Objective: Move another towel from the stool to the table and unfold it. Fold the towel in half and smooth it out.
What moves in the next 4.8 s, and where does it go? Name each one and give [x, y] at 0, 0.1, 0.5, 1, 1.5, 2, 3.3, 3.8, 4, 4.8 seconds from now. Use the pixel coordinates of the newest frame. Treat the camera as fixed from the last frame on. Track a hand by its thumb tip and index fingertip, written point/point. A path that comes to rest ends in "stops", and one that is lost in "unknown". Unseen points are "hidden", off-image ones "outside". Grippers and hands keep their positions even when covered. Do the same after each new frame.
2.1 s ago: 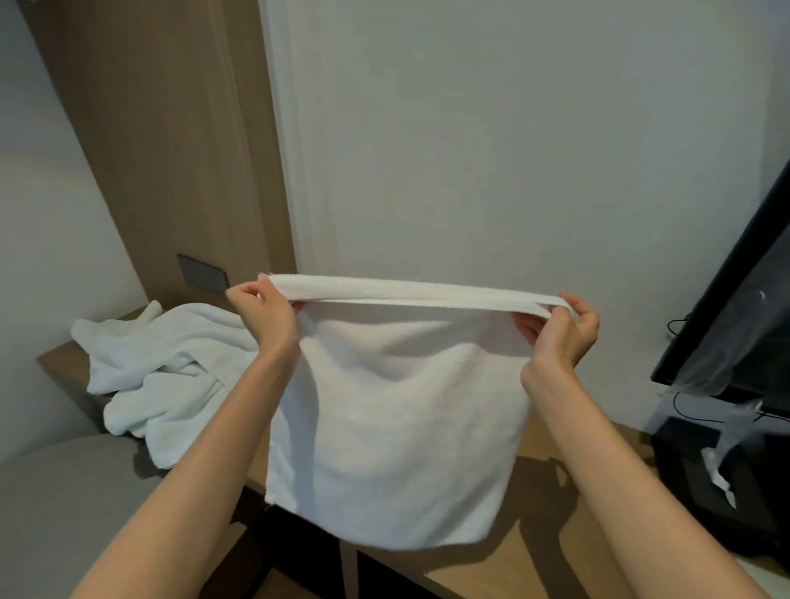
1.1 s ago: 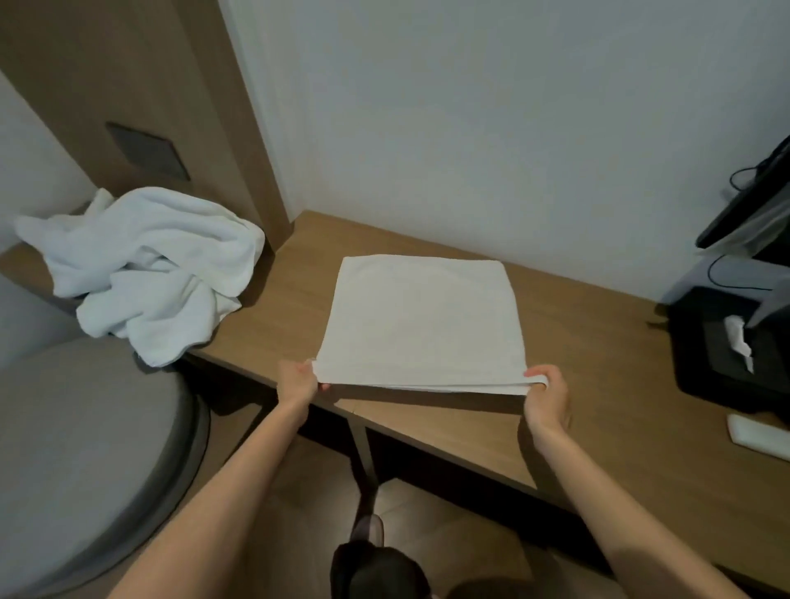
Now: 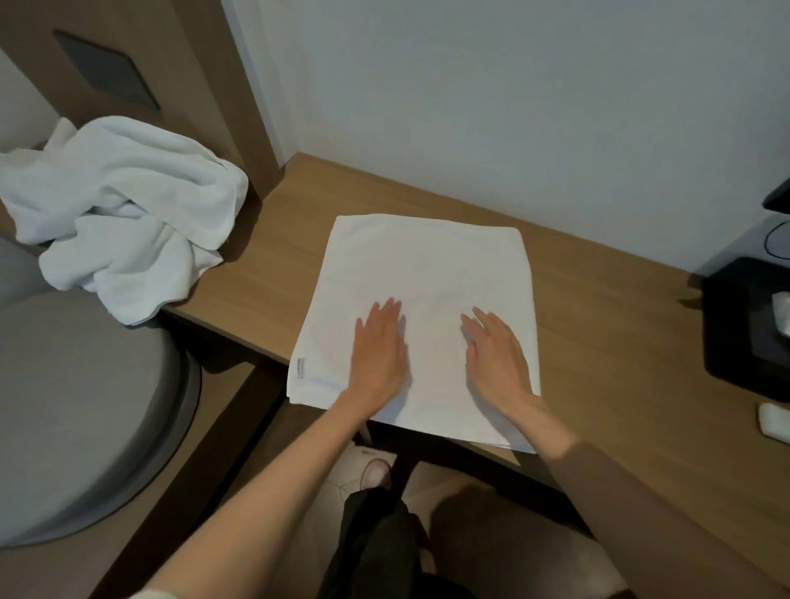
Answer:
white towel: [422, 319] [423, 314] [418, 317] [421, 320] [421, 317] [418, 310] [437, 284] [438, 293] [437, 296] [430, 332]
left hand: [395, 326]/[392, 296] [420, 329]/[418, 296] [378, 293]/[371, 267] [416, 272]/[410, 244] [402, 243]/[396, 217] [392, 253]/[392, 222] [425, 314]/[420, 286] [352, 296]/[345, 272] [361, 306]/[358, 278] [259, 390]/[305, 362]
right hand: [478, 340]/[467, 308] [472, 334]/[456, 296] [444, 315]/[451, 290] [441, 275]/[441, 251] [455, 248]/[477, 231] [451, 268]/[455, 245] [437, 329]/[455, 301] [464, 358]/[474, 331] [464, 375]/[473, 339] [518, 476]/[476, 422]

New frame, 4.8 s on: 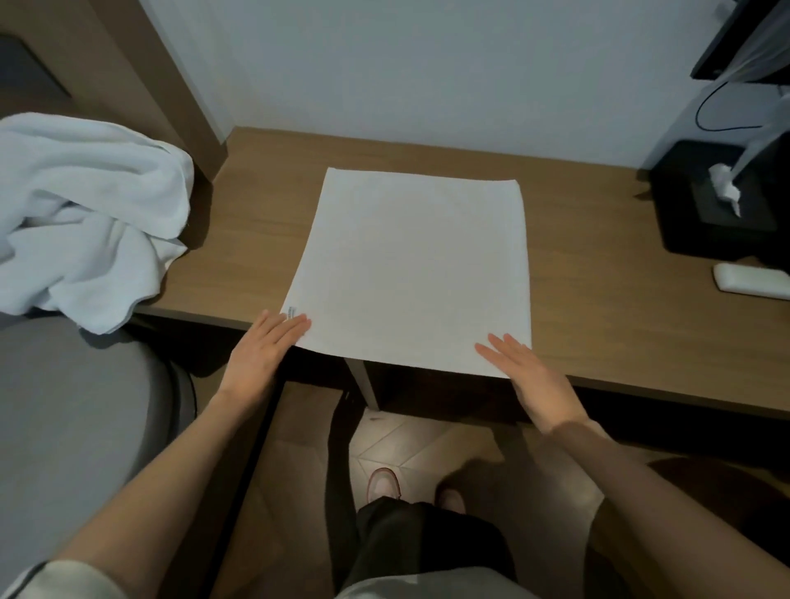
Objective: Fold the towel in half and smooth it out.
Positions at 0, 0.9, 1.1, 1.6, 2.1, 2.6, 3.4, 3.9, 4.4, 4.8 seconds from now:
white towel: [417, 266] [413, 219] [417, 211] [424, 216] [422, 219] [421, 215] [420, 225] [420, 230] [419, 229] [415, 224]
left hand: [262, 362]/[301, 324] [293, 178]/[295, 181] [307, 155]/[310, 164] [334, 157]/[331, 171] [335, 161]/[326, 174] [327, 204]/[318, 216] [416, 205]/[421, 179] [411, 210]/[406, 189] [367, 198]/[345, 173] [382, 242]/[387, 216]
right hand: [527, 376]/[479, 338] [548, 212]/[541, 230] [548, 187]/[540, 209] [528, 174]/[522, 188] [519, 193]/[536, 188] [524, 241]/[526, 255] [444, 217]/[447, 193] [447, 221]/[458, 195] [482, 224]/[500, 202] [454, 252]/[461, 224]

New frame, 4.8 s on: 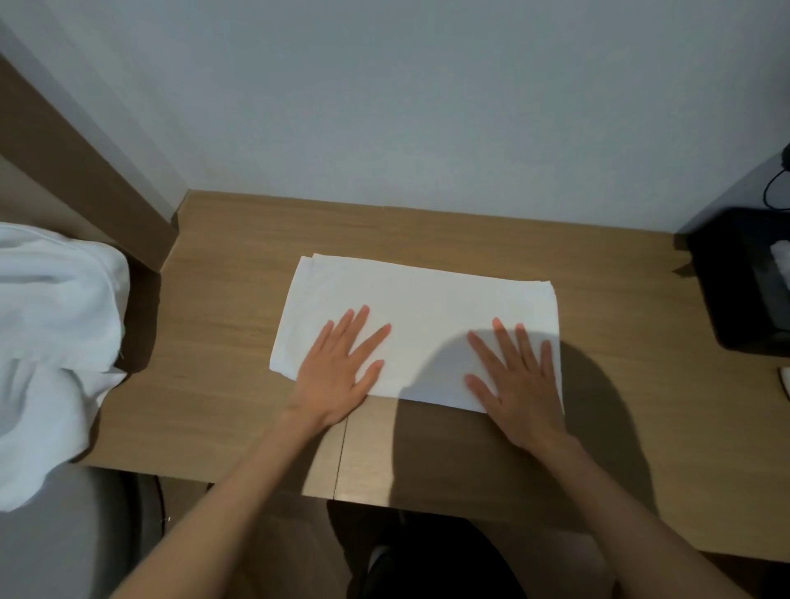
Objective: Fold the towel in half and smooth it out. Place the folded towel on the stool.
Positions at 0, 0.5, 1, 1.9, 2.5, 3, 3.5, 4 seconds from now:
white towel: [420, 333] [425, 337] [420, 380] outside outside outside outside outside
left hand: [379, 359]/[383, 321] [297, 369]/[330, 330] [230, 317]/[223, 301] outside outside unknown
right hand: [471, 374]/[476, 330] [536, 414]/[519, 362] [624, 341]/[606, 343] [220, 426]/[232, 443] outside outside outside outside

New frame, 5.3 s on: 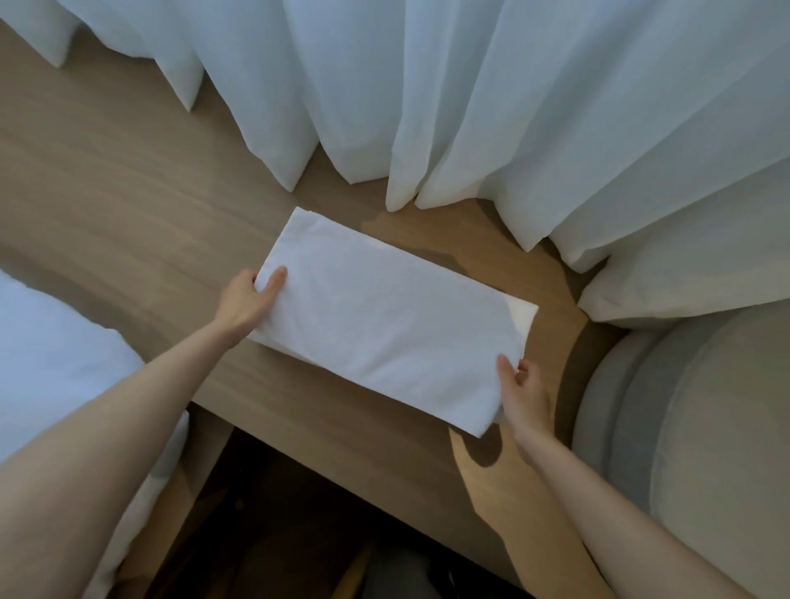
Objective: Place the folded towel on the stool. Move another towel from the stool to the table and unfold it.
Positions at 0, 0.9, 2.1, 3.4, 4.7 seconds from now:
left hand: [283, 269]/[267, 287] [355, 296]/[367, 257] [397, 295]/[397, 259] unknown
right hand: [501, 354]/[509, 357] [444, 323]/[447, 295] [479, 342]/[498, 296] unknown

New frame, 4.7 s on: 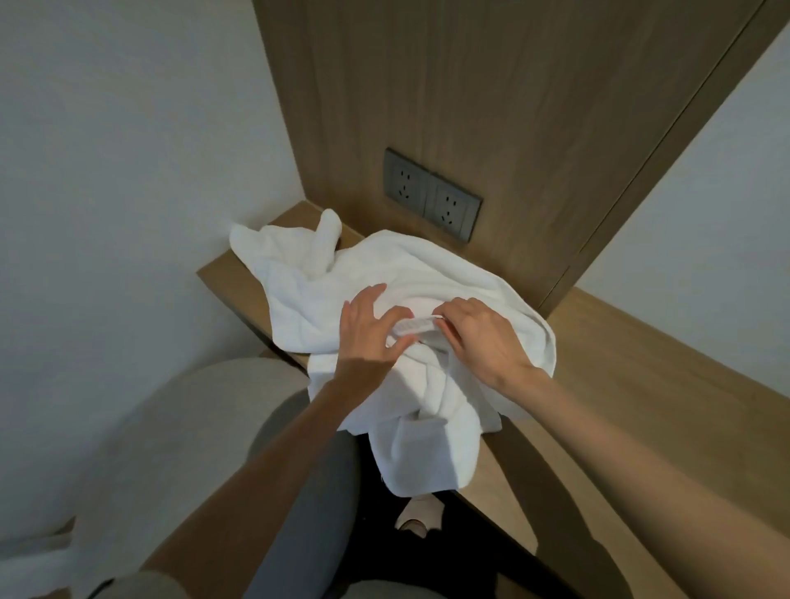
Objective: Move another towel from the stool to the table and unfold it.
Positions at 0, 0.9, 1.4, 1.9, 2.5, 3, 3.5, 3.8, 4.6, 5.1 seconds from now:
white towel: [395, 309] [628, 448] [545, 448] [480, 380] [440, 351] [467, 388] [605, 583] outside hidden outside
left hand: [416, 332]/[404, 312] outside/[782, 398] [664, 489]/[653, 459] [447, 288]/[441, 262] [404, 275]/[386, 254] [407, 303]/[394, 308] [479, 430]/[501, 435] [682, 472]/[617, 364] unknown
right hand: [437, 322]/[435, 319] outside [759, 460]/[725, 450] [537, 319]/[519, 300] [455, 306]/[458, 299] [495, 340]/[509, 338] [656, 441]/[674, 474] outside unknown

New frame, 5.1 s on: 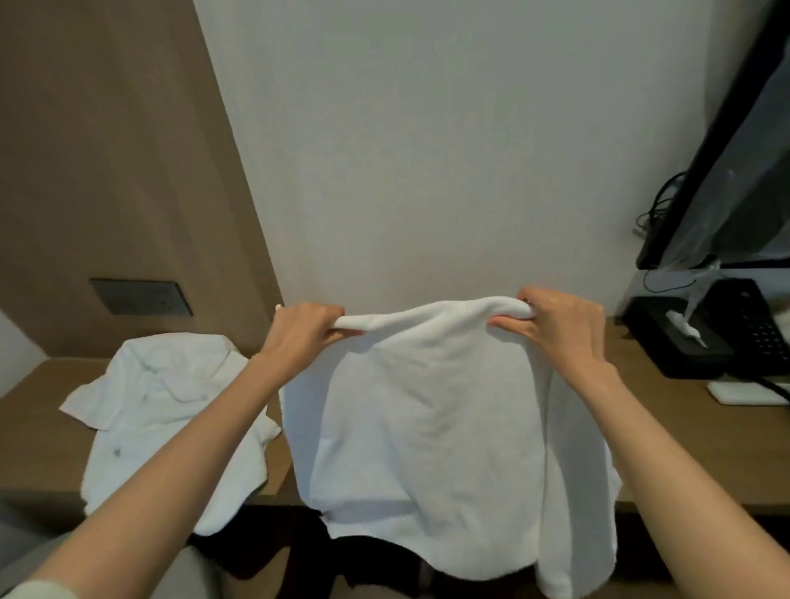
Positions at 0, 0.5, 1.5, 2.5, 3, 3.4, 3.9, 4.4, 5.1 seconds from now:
white towel: [438, 426] [444, 383] [413, 407] [395, 401] [401, 409] [403, 416] [446, 404] [458, 411] [452, 414]
left hand: [360, 326]/[328, 330] [380, 285]/[378, 282] [369, 361]/[351, 344] [339, 330]/[314, 320] [403, 342]/[394, 324] [468, 389]/[465, 371] [486, 390]/[475, 376] [501, 399]/[487, 390] [530, 380]/[522, 359]
right hand: [492, 316]/[527, 311] [485, 288]/[496, 290] [395, 371]/[401, 334] [384, 363]/[390, 334] [468, 349]/[464, 341] [509, 406]/[515, 405] [554, 368]/[559, 366] [568, 372]/[560, 371] [573, 379]/[578, 371]

